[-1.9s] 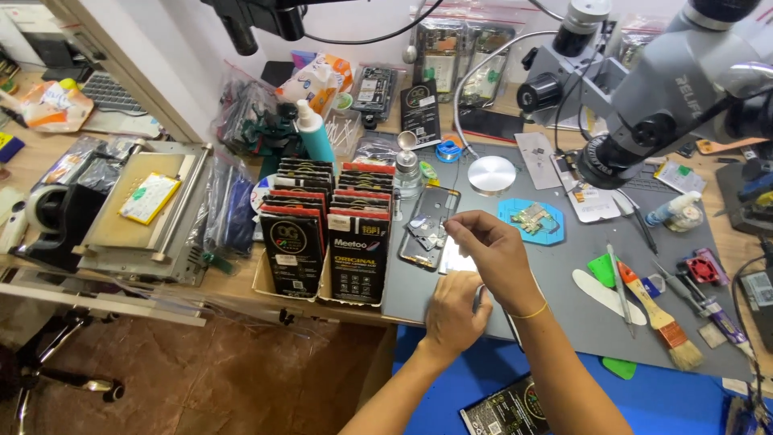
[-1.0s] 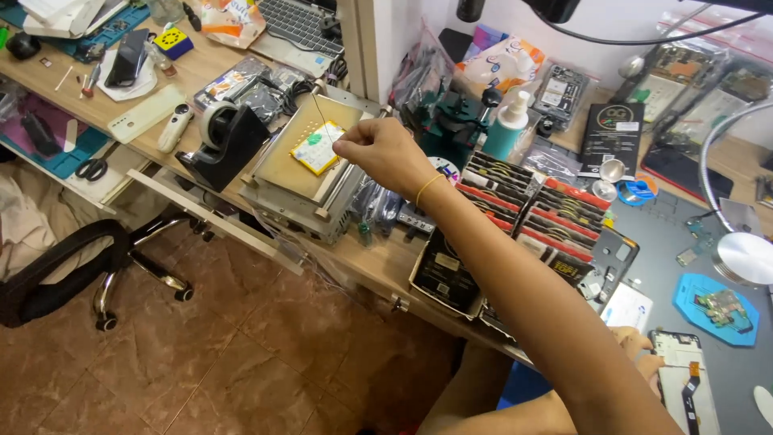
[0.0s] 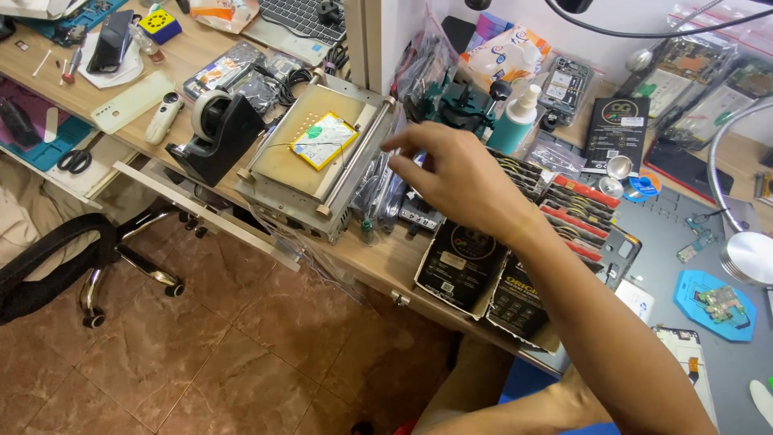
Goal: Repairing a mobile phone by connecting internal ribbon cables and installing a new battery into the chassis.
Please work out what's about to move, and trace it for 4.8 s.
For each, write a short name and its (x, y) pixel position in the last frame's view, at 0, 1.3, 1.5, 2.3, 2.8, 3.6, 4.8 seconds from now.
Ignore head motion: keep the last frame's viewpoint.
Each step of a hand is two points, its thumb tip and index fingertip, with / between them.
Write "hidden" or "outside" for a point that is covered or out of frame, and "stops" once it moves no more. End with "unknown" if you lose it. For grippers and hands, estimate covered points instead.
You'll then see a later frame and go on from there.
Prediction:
green phone motherboard: (722, 303) (722, 303) (722, 303) (724, 310) (691, 296) (676, 307) (654, 335)
left hand: (564, 297)/(557, 288) (662, 402)/(682, 391) (767, 428)/(752, 381) (654, 399)/(654, 373) (666, 385)/(665, 361) (684, 337)/(688, 315) (648, 354)/(665, 348)
right hand: (392, 167)/(384, 152) outside outside (768, 353)/outside (706, 316)/(767, 292) (722, 340)/(730, 327) (721, 337)/(708, 336)

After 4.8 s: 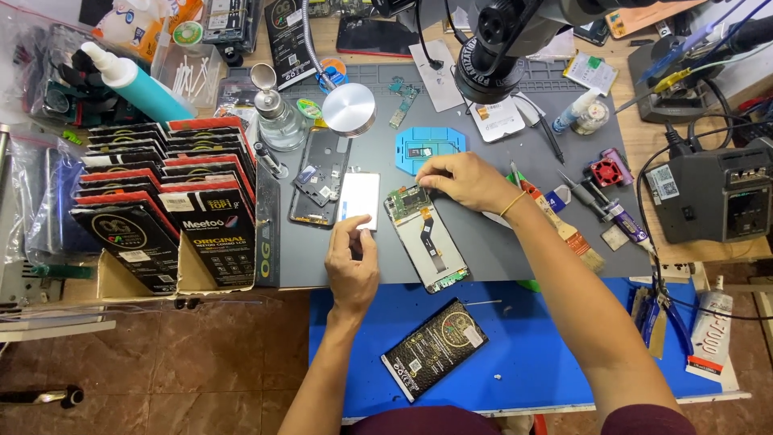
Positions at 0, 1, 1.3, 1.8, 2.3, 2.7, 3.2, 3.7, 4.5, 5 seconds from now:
left hand: (362, 230)/(369, 217) (369, 231)/(375, 218) (372, 233)/(380, 222) (381, 233)/(389, 223) (389, 234)/(395, 223) (394, 232)/(396, 219) (398, 233)/(399, 221) (402, 234)/(402, 220) (401, 233)/(398, 217) (407, 238)/(410, 222)
right hand: (422, 179)/(418, 182) (423, 184)/(419, 186) (422, 187)/(419, 186) (420, 184)/(415, 181) (421, 191)/(417, 183) (422, 192)/(418, 186) (418, 194)/(416, 182) (422, 194)/(418, 180) (427, 215)/(424, 208) (429, 209)/(426, 202)

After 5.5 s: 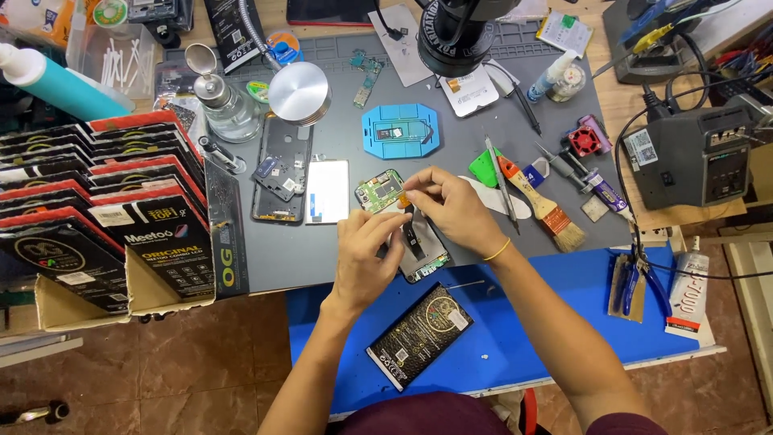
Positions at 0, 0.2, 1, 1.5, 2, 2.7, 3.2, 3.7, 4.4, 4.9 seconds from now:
right hand: (410, 194)/(405, 186) (418, 205)/(404, 194) (412, 211)/(406, 201) (412, 210)/(402, 198) (415, 212)/(400, 195) (415, 216)/(398, 194) (417, 214)/(402, 195) (416, 213)/(399, 197) (421, 210)/(404, 197) (422, 211)/(403, 195)

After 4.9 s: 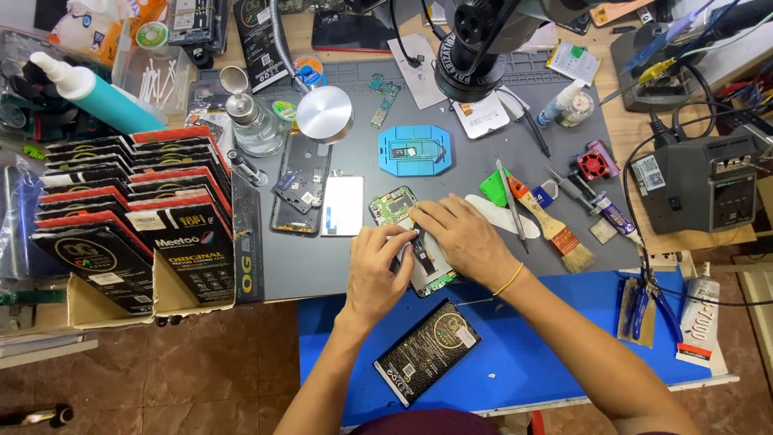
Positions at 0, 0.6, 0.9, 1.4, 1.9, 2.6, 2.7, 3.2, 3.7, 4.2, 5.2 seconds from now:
left hand: (410, 245)/(414, 236) (403, 241)/(411, 227) (408, 235)/(406, 219) (402, 237)/(406, 217) (402, 237)/(402, 217) (404, 240)/(412, 217) (405, 241)/(413, 217) (386, 265)/(402, 253) (390, 305)/(392, 300) (424, 292)/(435, 292) (422, 292)/(429, 296)
right hand: (432, 227)/(414, 211) (445, 216)/(419, 208) (433, 222)/(414, 214) (437, 221)/(412, 206) (431, 222)/(410, 211) (462, 247)/(454, 238) (461, 251)/(453, 241) (429, 282)/(423, 263) (475, 253)/(471, 230) (459, 269)/(454, 258) (441, 286)/(448, 261)

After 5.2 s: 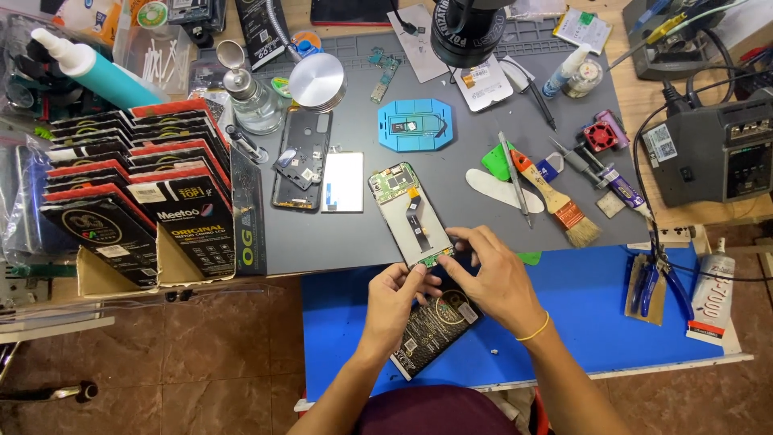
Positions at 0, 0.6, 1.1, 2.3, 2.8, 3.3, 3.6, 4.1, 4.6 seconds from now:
green phone motherboard: (393, 182) (396, 179) (407, 171) (418, 174) (400, 184) (426, 161) (417, 168) (419, 171) (419, 175)
phone chassis with ribbon cable: (411, 216) (413, 216) (422, 213) (431, 219) (419, 229) (431, 205) (418, 209) (420, 217) (418, 220)
left hand: (423, 265)/(430, 270) (421, 270)/(428, 274) (422, 256)/(406, 220) (365, 202)/(408, 186) (361, 205)/(402, 185) (416, 220)/(392, 187) (453, 219)/(429, 180) (450, 219)/(432, 184) (447, 221)/(429, 185)
right hand: (441, 259)/(448, 234) (453, 242)/(435, 229) (465, 245)/(449, 227) (463, 237)/(451, 238) (452, 241)/(442, 245) (465, 238)/(454, 235) (437, 250)/(428, 247) (490, 201)/(445, 187) (500, 208)/(442, 200)

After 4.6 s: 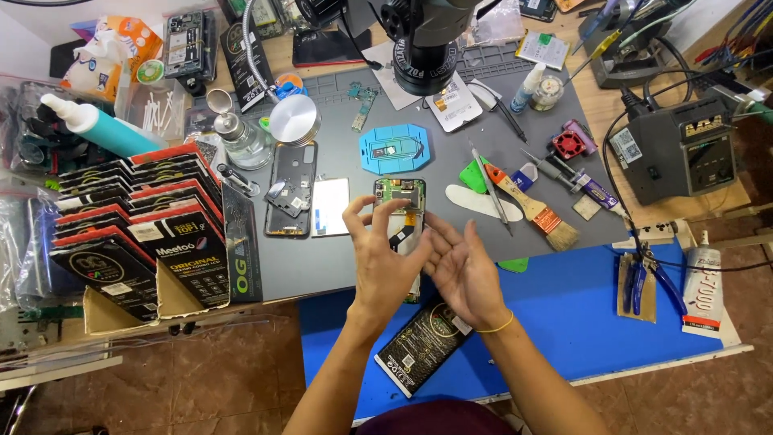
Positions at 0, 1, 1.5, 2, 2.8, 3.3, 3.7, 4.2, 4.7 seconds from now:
green phone motherboard: (400, 195) (387, 193) (316, 190) (318, 193) (323, 186) (364, 200) (389, 206) (361, 198) (362, 196)
phone chassis with ribbon cable: (400, 237) (389, 237) (327, 235) (326, 236) (330, 229) (368, 240) (397, 245) (370, 239) (367, 241)
black and gold screen protector package: (423, 346) (423, 346) (423, 346) (423, 346) (423, 346) (423, 346) (423, 346) (426, 353) (414, 245)
left hand: (426, 235)/(404, 203) (418, 233)/(395, 203) (357, 222)/(324, 200) (358, 225)/(324, 202) (361, 219)/(329, 194) (398, 232)/(370, 205) (412, 223)/(389, 206) (398, 223)/(362, 196) (394, 224)/(361, 195)
right hand: (476, 219)/(423, 217) (473, 220)/(405, 225) (393, 357)/(384, 350) (376, 262)/(388, 209) (378, 395)/(399, 394) (422, 252)/(407, 236) (426, 255)/(417, 240) (435, 333)/(429, 328) (433, 243)/(419, 240)

